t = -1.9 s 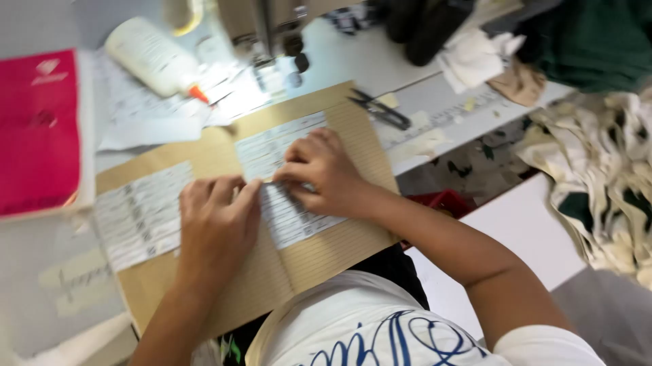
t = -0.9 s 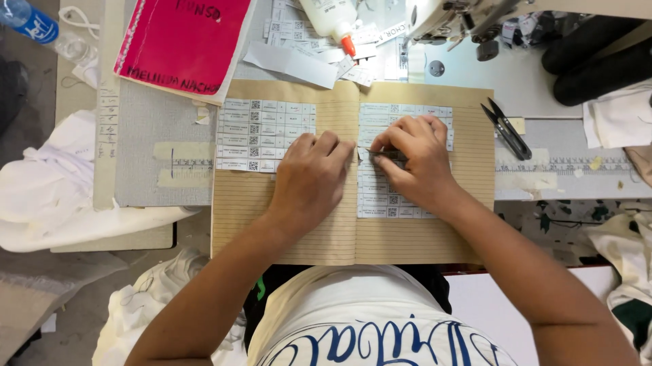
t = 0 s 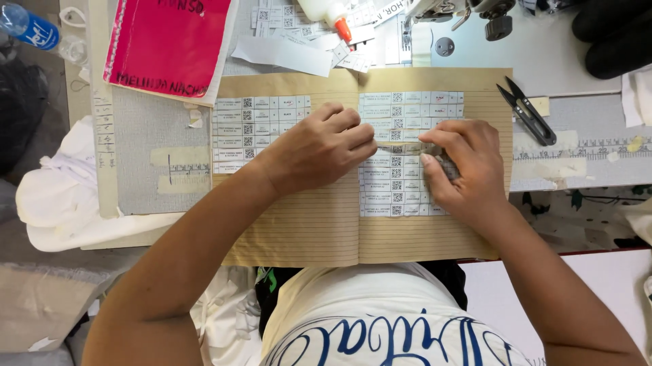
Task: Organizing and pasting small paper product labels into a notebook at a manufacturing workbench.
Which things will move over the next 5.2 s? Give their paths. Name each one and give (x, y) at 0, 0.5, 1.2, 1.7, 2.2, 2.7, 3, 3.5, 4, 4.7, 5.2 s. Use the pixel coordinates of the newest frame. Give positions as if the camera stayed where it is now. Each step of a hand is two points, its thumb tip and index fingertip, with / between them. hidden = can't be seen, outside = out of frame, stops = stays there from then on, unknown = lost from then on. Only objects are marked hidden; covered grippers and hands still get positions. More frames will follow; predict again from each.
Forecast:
white QR label strip: (405, 146) (404, 147) (409, 148) (410, 146) (416, 142) (432, 145) (420, 124) (425, 132) (417, 133) (410, 142) (398, 126)
left hand: (362, 152)/(368, 147) (363, 150)/(366, 140) (368, 149)/(364, 147) (378, 131)/(370, 129) (393, 130)/(391, 118) (425, 128)/(426, 114) (397, 124)/(401, 104) (381, 163)/(388, 138) (408, 156)/(396, 131) (396, 146)/(404, 136) (389, 135)/(397, 115)
right hand: (429, 157)/(427, 139) (427, 153)/(428, 147) (442, 141)/(440, 135) (447, 138)/(442, 132) (427, 155)/(426, 135) (401, 152)/(411, 128) (405, 136)/(416, 130) (417, 137)/(423, 135) (439, 125)/(425, 126) (424, 135)/(420, 124) (413, 142)/(419, 136)

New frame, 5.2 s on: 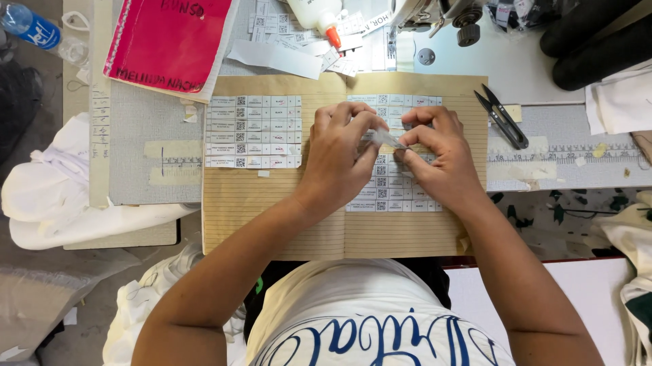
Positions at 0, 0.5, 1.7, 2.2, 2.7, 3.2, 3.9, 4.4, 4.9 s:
white QR label strip: (385, 140) (403, 138) (373, 149) (281, 120) (287, 81) outside (284, 26) (289, 40) (289, 40)
left hand: (376, 148)/(383, 130) (370, 148)/(377, 135) (357, 138)/(368, 139) (262, 113)/(265, 106) (256, 80)/(255, 73) outside (252, 7)/(248, 0) (227, 31)/(225, 16) (327, 192)/(326, 177)
right hand: (399, 156)/(404, 150) (411, 152)/(412, 147) (397, 170)/(394, 170) unknown

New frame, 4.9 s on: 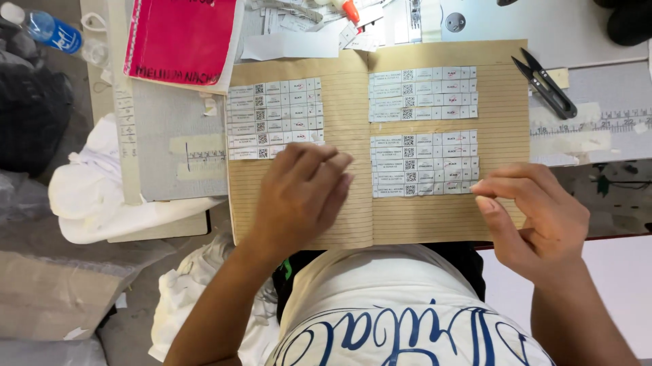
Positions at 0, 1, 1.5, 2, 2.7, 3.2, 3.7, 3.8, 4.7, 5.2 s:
white QR label strip: (424, 151) (424, 151) (424, 151) (424, 151) (424, 151) (424, 151) (424, 151) (424, 151) (467, 156) (471, 154)
left hand: (346, 172)/(344, 157) (363, 161)/(366, 148) (366, 161)/(368, 141) (374, 156)/(368, 142) (373, 150)/(365, 144) (372, 154)/(366, 145) (407, 172)/(408, 153) (411, 172)/(412, 154) (463, 153)/(474, 149) (459, 154)/(466, 151)
right hand: (487, 192)/(487, 186) (478, 181)/(475, 174) (477, 183)/(473, 176) (476, 184)/(473, 177) (466, 192)/(464, 181) (392, 227)/(388, 195) (523, 150)/(514, 132) (529, 145)/(518, 129) (513, 146)/(503, 142) (515, 148)/(504, 146)

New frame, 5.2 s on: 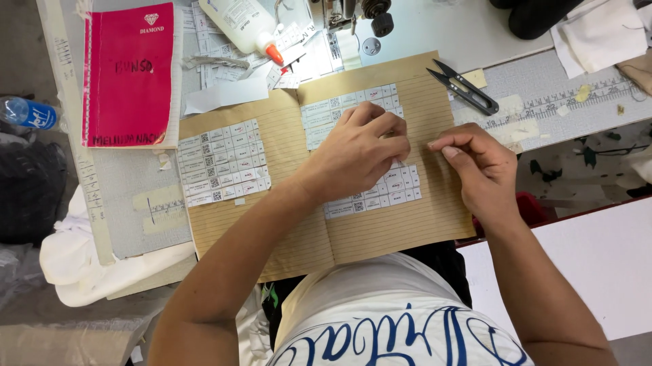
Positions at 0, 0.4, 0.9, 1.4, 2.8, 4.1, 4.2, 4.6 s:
white QR label strip: (399, 163) (404, 164) (390, 161) (384, 163) (340, 165) (331, 177) (340, 173) (343, 174)
left hand: (396, 163)/(401, 159) (400, 164)/(409, 161) (390, 161)/(395, 160) (379, 163)/(384, 162) (318, 168)/(323, 163) (344, 174)/(330, 159) (356, 175)/(339, 156) (341, 173)/(331, 165)
right hand: (450, 148)/(438, 148) (450, 148)/(439, 147) (447, 150)/(436, 148) (427, 166)/(415, 157) (409, 180)/(394, 163) (373, 197)/(356, 174) stops

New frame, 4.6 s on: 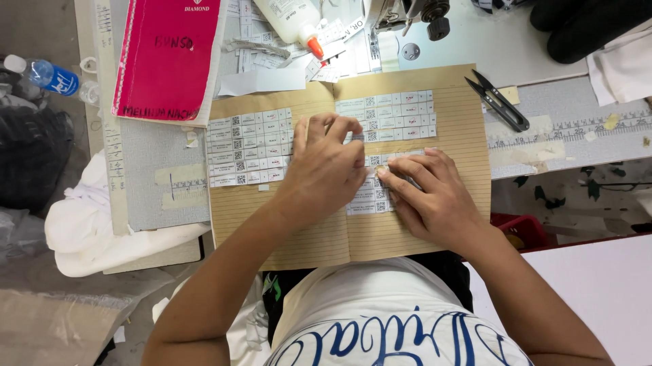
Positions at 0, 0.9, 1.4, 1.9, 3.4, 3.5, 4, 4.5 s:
black thread snips: (499, 102) (499, 102) (499, 102) (499, 102) (489, 166) (417, 196) (376, 196) (377, 182)
white QR label strip: (368, 172) (370, 173) (352, 173) (356, 173) (351, 175) stops
left hand: (365, 171)/(356, 162) (364, 171)/(355, 163) (348, 169)/(337, 167) (354, 171)/(344, 165) (346, 175)/(335, 171) (347, 174)/(334, 171) (344, 176)/(333, 174) (342, 176)/(330, 174)
right hand: (395, 196)/(381, 172) (394, 196)/(379, 173) (393, 196)/(379, 173) (393, 196)/(379, 173) (483, 190)/(502, 159) (434, 218)/(446, 179) (388, 216)/(390, 182) (393, 202)/(395, 174)

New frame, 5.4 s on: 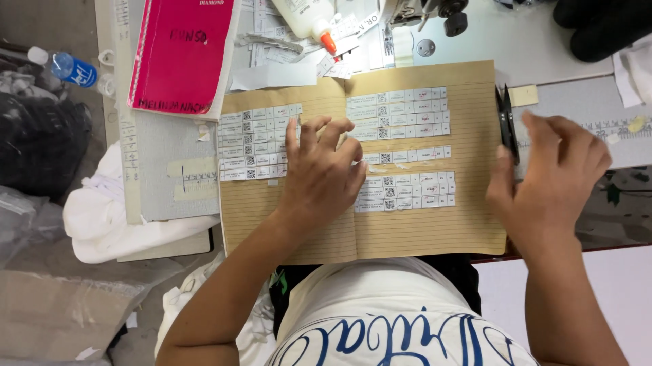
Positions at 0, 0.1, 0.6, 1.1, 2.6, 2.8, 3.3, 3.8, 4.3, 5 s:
left hand: (363, 165)/(354, 160) (368, 170)/(351, 164) (361, 169)/(348, 165) (362, 168)/(350, 165) (363, 181)/(348, 168) (355, 176)/(347, 167) (363, 177)/(350, 165) (357, 173)/(352, 159) stops
right hand: (511, 151)/(530, 122) (467, 166)/(477, 137) (398, 184)/(395, 153) stops

